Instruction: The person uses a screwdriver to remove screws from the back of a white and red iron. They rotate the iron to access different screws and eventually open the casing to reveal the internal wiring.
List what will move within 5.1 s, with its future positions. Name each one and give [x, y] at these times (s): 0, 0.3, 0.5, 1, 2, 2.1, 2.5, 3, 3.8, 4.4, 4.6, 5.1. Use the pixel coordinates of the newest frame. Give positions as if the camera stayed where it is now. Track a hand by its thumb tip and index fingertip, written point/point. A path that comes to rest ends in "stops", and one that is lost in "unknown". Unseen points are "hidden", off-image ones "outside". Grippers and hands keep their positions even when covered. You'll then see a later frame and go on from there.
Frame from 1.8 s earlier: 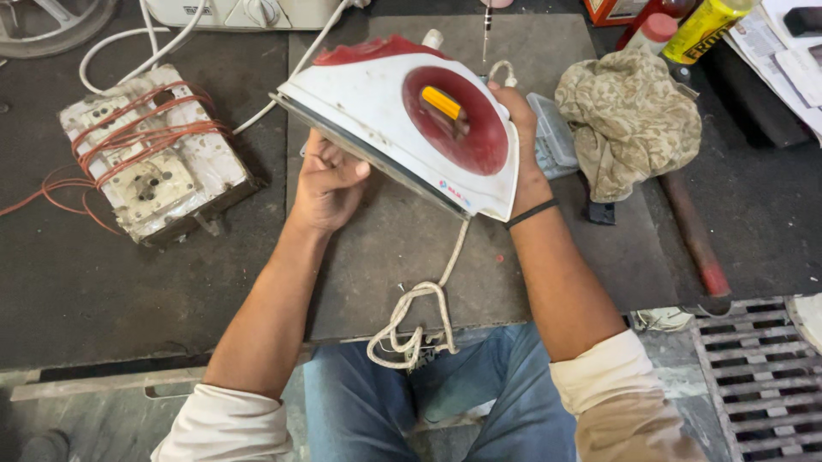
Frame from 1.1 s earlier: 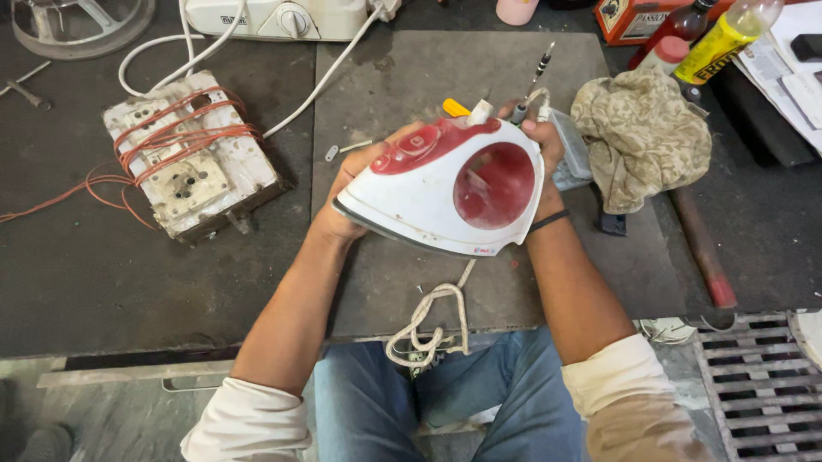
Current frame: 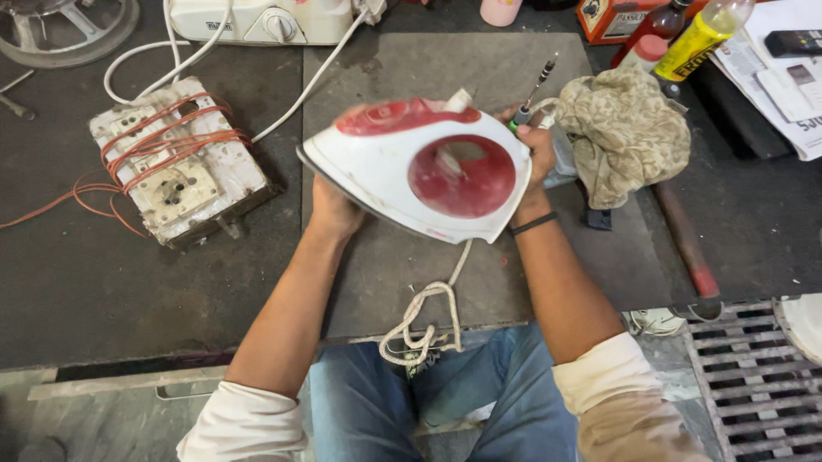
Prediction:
white and red iron: [421, 171] [418, 168] [417, 166] [415, 191] [453, 237] [456, 236] [481, 229] [485, 230] [461, 261] [457, 266] stops
green-handled screwdriver: [527, 107] [528, 111] [528, 102] [576, 138] [500, 323] [505, 323] [561, 288] [574, 315] [475, 400] [489, 426] [485, 425] [501, 414]
left hand: [333, 156]/[361, 114] [300, 151]/[328, 93] [392, 189]/[336, 116] [404, 224]/[344, 163] [465, 279]/[420, 234] [468, 275]/[420, 231] [492, 268]/[449, 222] [499, 283]/[463, 243] [459, 326]/[402, 301] [452, 323]/[402, 316] [453, 328]/[398, 316] [454, 325]/[399, 306]
right hand: [528, 130]/[512, 116] [518, 135]/[518, 135] [527, 125]/[531, 106] [514, 126]/[544, 115] [463, 284]/[472, 242] [470, 280]/[477, 238] [520, 250]/[522, 204] [523, 277]/[531, 238] [456, 331]/[451, 339] [466, 353]/[455, 362] [457, 357]/[451, 361] [450, 355]/[451, 339]

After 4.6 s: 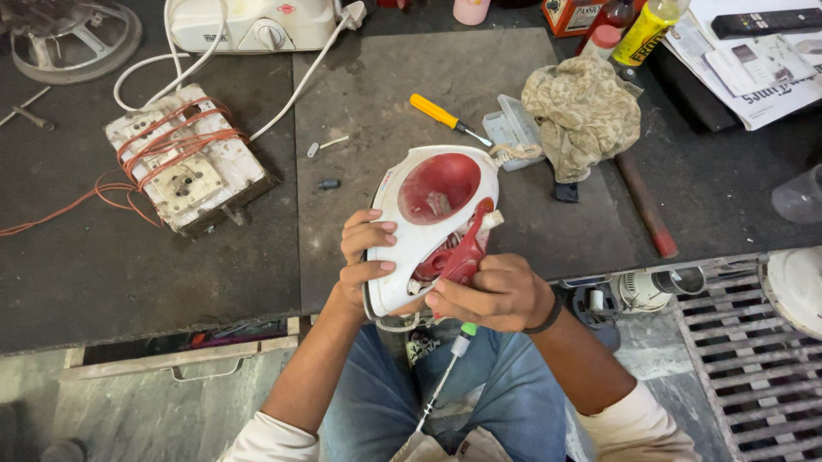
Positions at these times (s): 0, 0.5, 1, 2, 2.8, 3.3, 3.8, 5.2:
white and red iron: [429, 225] [422, 221] [423, 217] [426, 211] [417, 210] [400, 217] [403, 193] [383, 151]
green-handled screwdriver: [457, 352] [466, 333] [454, 328] [447, 285] [427, 272] [435, 242] [444, 174] [480, 151]
left hand: [432, 283]/[382, 268] [433, 280]/[382, 260] [436, 285]/[384, 260] [443, 270]/[399, 244] [430, 265]/[379, 234] [411, 252]/[354, 197] [397, 232]/[358, 162] [296, 155]/[328, 131]
right hand: [434, 302]/[426, 298] [425, 293]/[421, 272] [429, 295]/[412, 264] [447, 273]/[424, 256] [427, 258]/[404, 245] [411, 240]/[414, 173] [416, 191]/[421, 134] [473, 162]/[455, 138]

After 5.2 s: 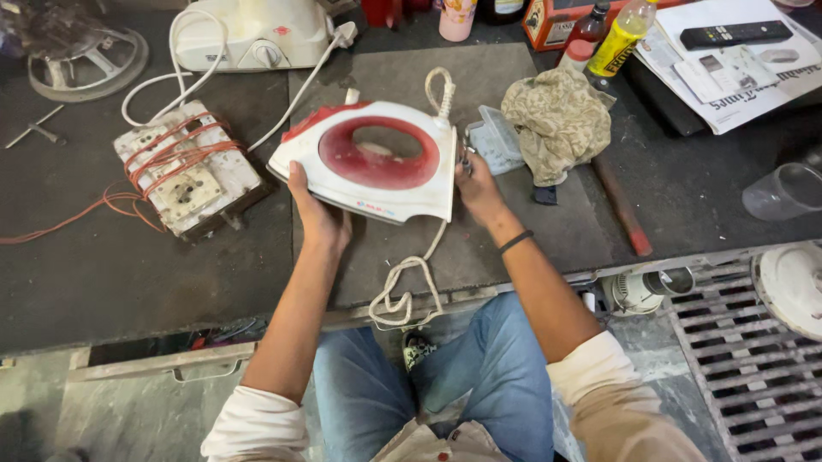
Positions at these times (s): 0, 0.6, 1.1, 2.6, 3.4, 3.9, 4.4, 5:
white and red iron: [370, 160] [385, 155] [397, 160] [406, 179] stops
green-handled screwdriver: [465, 160] [475, 187] [468, 181] [459, 176] [471, 186] [437, 234] [437, 144] [428, 237]
iron's braided power cord with plug: [407, 285] [407, 285] [407, 285] [407, 285] [401, 262] [395, 232] [413, 234] [405, 208]
left hand: [289, 166]/[321, 144] [306, 129]/[345, 114] [338, 143]/[345, 130] [373, 242]/[374, 226] [405, 251]/[410, 241] [353, 183]/[392, 185] [424, 274]/[437, 266] [371, 183]/[398, 177]
right hand: [457, 170]/[442, 149] [449, 219]/[452, 161] [443, 202]/[446, 159] [441, 182]/[444, 166] [450, 190]/[470, 163] [411, 245]/[415, 240] [417, 157]/[409, 161] [409, 256]/[405, 251]

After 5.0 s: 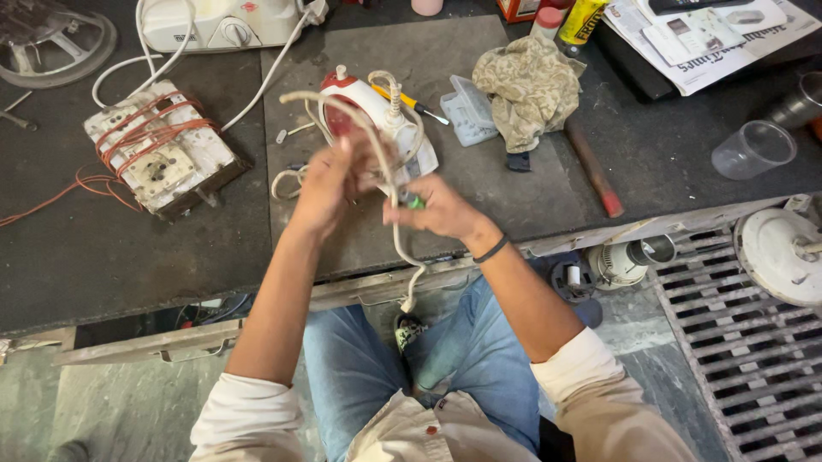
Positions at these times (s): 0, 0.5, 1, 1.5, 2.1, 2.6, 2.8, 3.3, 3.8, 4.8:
white and red iron: [372, 126] [372, 126] [372, 126] [372, 126] [372, 126] [372, 126] [372, 126] [372, 126] [372, 126] [368, 109]
green-handled screwdriver: [408, 199] [405, 196] [428, 201] [415, 211] [410, 147] [404, 166] [399, 193] [453, 164] [445, 154] [437, 160]
iron's braided power cord with plug: [383, 167] [390, 187] [390, 204] [384, 142] [387, 180] [325, 185] [313, 174] [307, 151] [291, 102] [278, 110]
left hand: [349, 143]/[377, 139] [411, 262]/[422, 268] [404, 263]/[413, 277] [310, 128]/[339, 118] [387, 233]/[394, 224] [350, 215]/[339, 210] [342, 194]/[335, 195] [315, 181]/[331, 169] [338, 175]/[300, 110] [379, 138]/[372, 123]
right hand: [390, 217]/[386, 214] [392, 218]/[384, 212] [414, 225]/[388, 217] [400, 228]/[399, 236] [389, 159]/[379, 171] [390, 179]/[377, 189] [400, 208]/[378, 190] [431, 169]/[422, 160] [421, 163]/[436, 138] [433, 177]/[439, 150]

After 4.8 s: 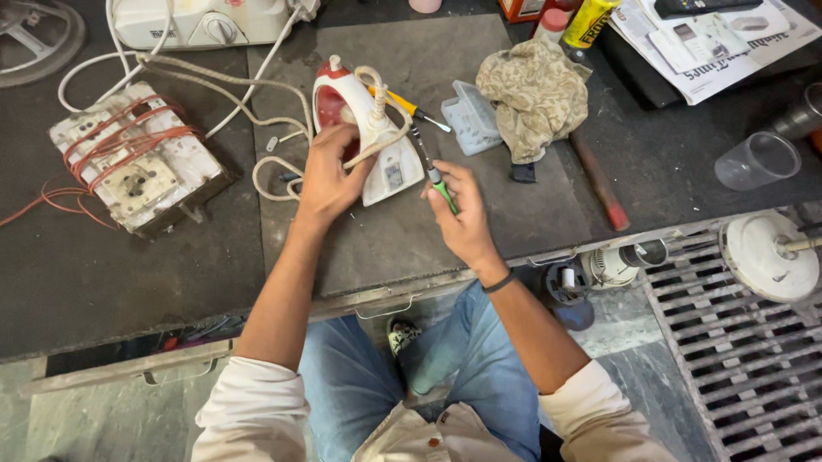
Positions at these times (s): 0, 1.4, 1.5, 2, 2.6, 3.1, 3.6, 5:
green-handled screwdriver: [434, 176] [398, 182] [398, 184] [415, 193] [405, 175] [410, 180] [416, 184] [408, 185]
left hand: [372, 153]/[364, 137] [365, 139]/[362, 126] stops
right hand: [430, 194]/[436, 165] [407, 221]/[399, 181] [409, 222]/[400, 183] [421, 199]/[399, 205] [423, 203]/[419, 171] [423, 197]/[421, 178] [413, 196]/[435, 168] [410, 202]/[416, 181]

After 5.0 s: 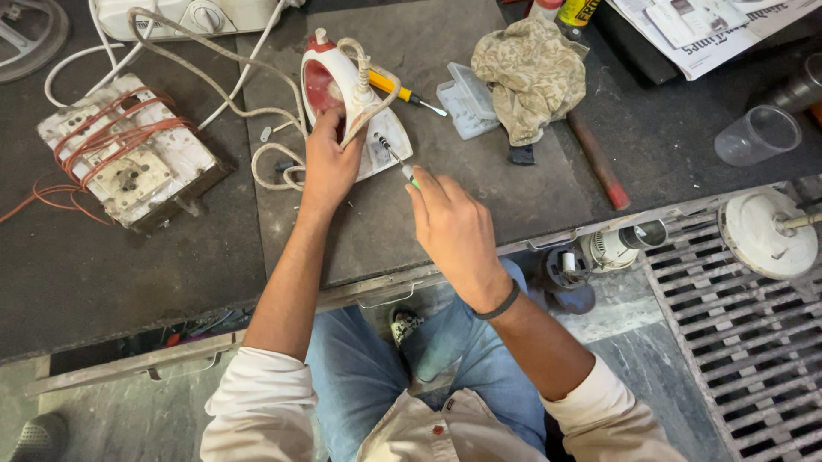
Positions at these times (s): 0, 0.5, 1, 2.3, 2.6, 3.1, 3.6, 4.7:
right hand: [410, 190]/[415, 168] [411, 189]/[417, 171] [407, 190]/[408, 166] [418, 187]/[434, 193] [412, 191]/[421, 176] [418, 186]/[434, 198] [401, 189]/[422, 166] [416, 189]/[420, 169]

